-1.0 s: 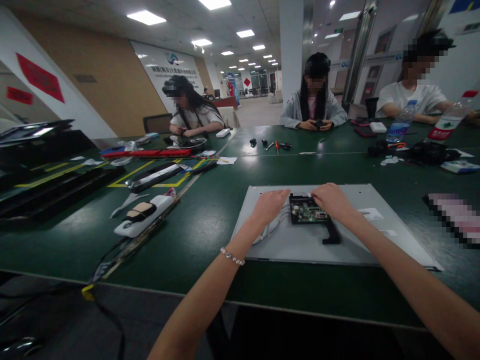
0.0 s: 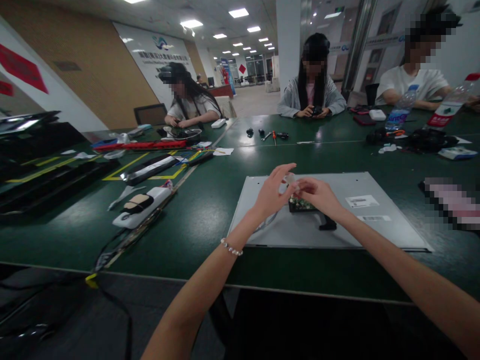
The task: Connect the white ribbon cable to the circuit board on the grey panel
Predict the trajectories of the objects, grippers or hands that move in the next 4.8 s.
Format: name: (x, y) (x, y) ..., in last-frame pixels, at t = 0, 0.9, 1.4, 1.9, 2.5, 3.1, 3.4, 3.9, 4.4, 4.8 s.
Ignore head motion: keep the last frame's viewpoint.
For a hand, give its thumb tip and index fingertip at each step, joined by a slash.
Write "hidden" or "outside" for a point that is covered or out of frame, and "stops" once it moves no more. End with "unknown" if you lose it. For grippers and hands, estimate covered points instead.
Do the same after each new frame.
grey flat panel: (329, 211) (329, 211) (329, 211) (329, 211) (329, 211) (329, 209) (310, 206) (257, 202) stops
green circuit board in black bracket: (304, 204) (304, 204) (304, 204) (304, 204) (304, 204) (304, 204) (304, 204) (304, 204) (255, 190) (244, 181)
long white tape strip: (290, 182) (282, 201) (276, 207) (277, 211) (279, 218) (219, 201) stops
grey wire cable: (265, 221) (265, 221) (265, 221) (265, 221) (265, 221) (265, 221) (265, 221) (265, 221) (265, 221) (206, 196)
left hand: (295, 183)/(297, 168) (278, 192)/(279, 195) (268, 200)/(273, 197) (269, 203)/(275, 204) (280, 212)/(276, 204) (288, 199)/(275, 196) (276, 175)/(266, 180) (291, 189)/(282, 190) (261, 192)/(255, 179) (251, 183)/(242, 181)
right hand: (297, 194)/(294, 187) (292, 206)/(286, 208) (287, 215)/(284, 218) (286, 220)/(283, 223) (289, 228)/(285, 228) (377, 214)/(362, 198) (351, 210)/(341, 194) (298, 201)/(296, 189) (294, 200)/(291, 190) (294, 200)/(291, 190)

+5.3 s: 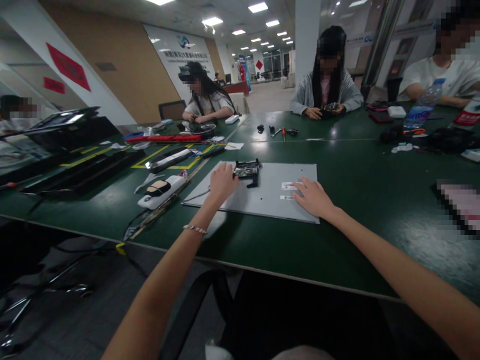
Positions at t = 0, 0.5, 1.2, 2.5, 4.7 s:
grey flat panel: (259, 190) (258, 190) (257, 189) (258, 189) (306, 198)
grey wire cable: (203, 193) (214, 182) stops
left hand: (237, 176)/(233, 168) (225, 158)/(228, 159) unknown
right hand: (295, 194)/(293, 184) (294, 194)/(293, 185) (294, 195)/(292, 185) (296, 196)/(294, 186) (343, 194)/(343, 184)

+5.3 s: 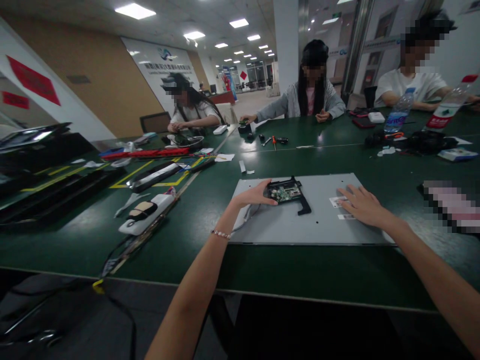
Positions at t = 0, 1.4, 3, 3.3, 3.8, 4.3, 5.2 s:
green circuit board in black bracket: (285, 191) (302, 201) (305, 204) stops
short white tape strip: (251, 172) (251, 172) hidden (290, 174) (306, 186) stops
grey wire cable: (246, 214) (254, 220) (267, 217) stops
left hand: (276, 202)/(272, 179) (291, 214)/(287, 184) (253, 170)/(253, 173) (285, 177)/(286, 178) (304, 189)/(306, 190) (305, 190)/(309, 191) (248, 171)/(254, 167)

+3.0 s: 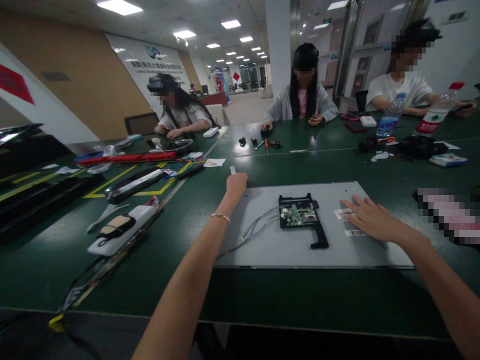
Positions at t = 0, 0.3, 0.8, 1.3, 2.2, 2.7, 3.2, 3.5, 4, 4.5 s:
green circuit board in black bracket: (299, 214) (299, 214) (299, 214) (299, 214) (299, 214) (299, 214) (299, 214) (299, 214) (305, 221) (306, 222)
long white tape strip: (233, 170) (233, 170) (233, 170) (233, 170) (234, 172) (234, 173) (248, 160) (261, 190) (262, 193) (263, 195)
short white tape strip: hidden (285, 183) (303, 196) (304, 200) stops
left hand: (246, 179)/(246, 181) (280, 186)/(281, 187) (299, 199)/(302, 199) (301, 200)/(305, 201) (241, 179)/(246, 175) (233, 187)/(238, 180) (247, 167)/(253, 169) (259, 192)/(265, 192) (259, 196)/(267, 193) (261, 198)/(267, 196)

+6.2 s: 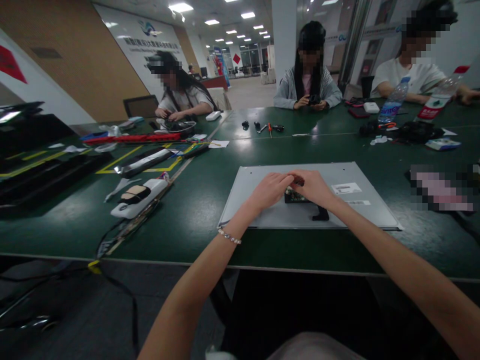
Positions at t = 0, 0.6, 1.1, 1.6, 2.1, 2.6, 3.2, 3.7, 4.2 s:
grey flat panel: (307, 196) (307, 196) (307, 196) (307, 196) (307, 196) (307, 196) (289, 197) (250, 189) (242, 189)
green circuit board in black bracket: (299, 194) (299, 194) (299, 194) (299, 194) (299, 194) (299, 194) (299, 194) (251, 188) (241, 183)
long white tape strip: hidden hidden (270, 198) (270, 202) (270, 203) (268, 202) (210, 191) stops
left hand: (287, 185)/(292, 184) (267, 172)/(273, 167) (271, 199)/(270, 198) (270, 202)/(268, 193) (270, 202)/(266, 193) (272, 198)/(266, 191) (249, 168)/(247, 173) (258, 172)/(254, 177) (257, 185)/(242, 178)
right hand: (291, 184)/(284, 179) (289, 183)/(282, 182) (278, 205)/(273, 208) (273, 222)/(276, 217) (270, 228)/(276, 224) (353, 186)/(344, 178) (350, 211)/(339, 192) (295, 203)/(286, 192) (283, 200)/(276, 190)

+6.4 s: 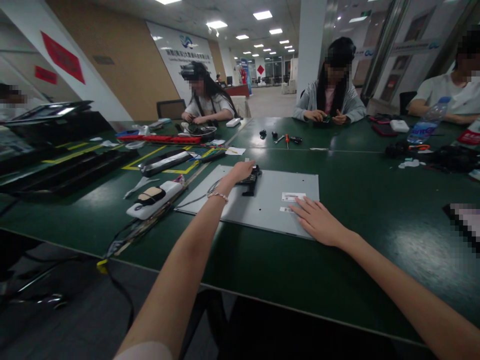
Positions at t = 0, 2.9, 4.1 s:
grey flat panel: (257, 200) (316, 219) (323, 219)
green circuit board in black bracket: (249, 178) (290, 191) (314, 206)
grey wire cable: (203, 196) (255, 214) (279, 228)
left hand: (252, 167)/(254, 163) (279, 191)/(273, 171) (298, 220)/(300, 182)
right hand: (298, 220)/(289, 207) (359, 211)/(360, 198) unknown

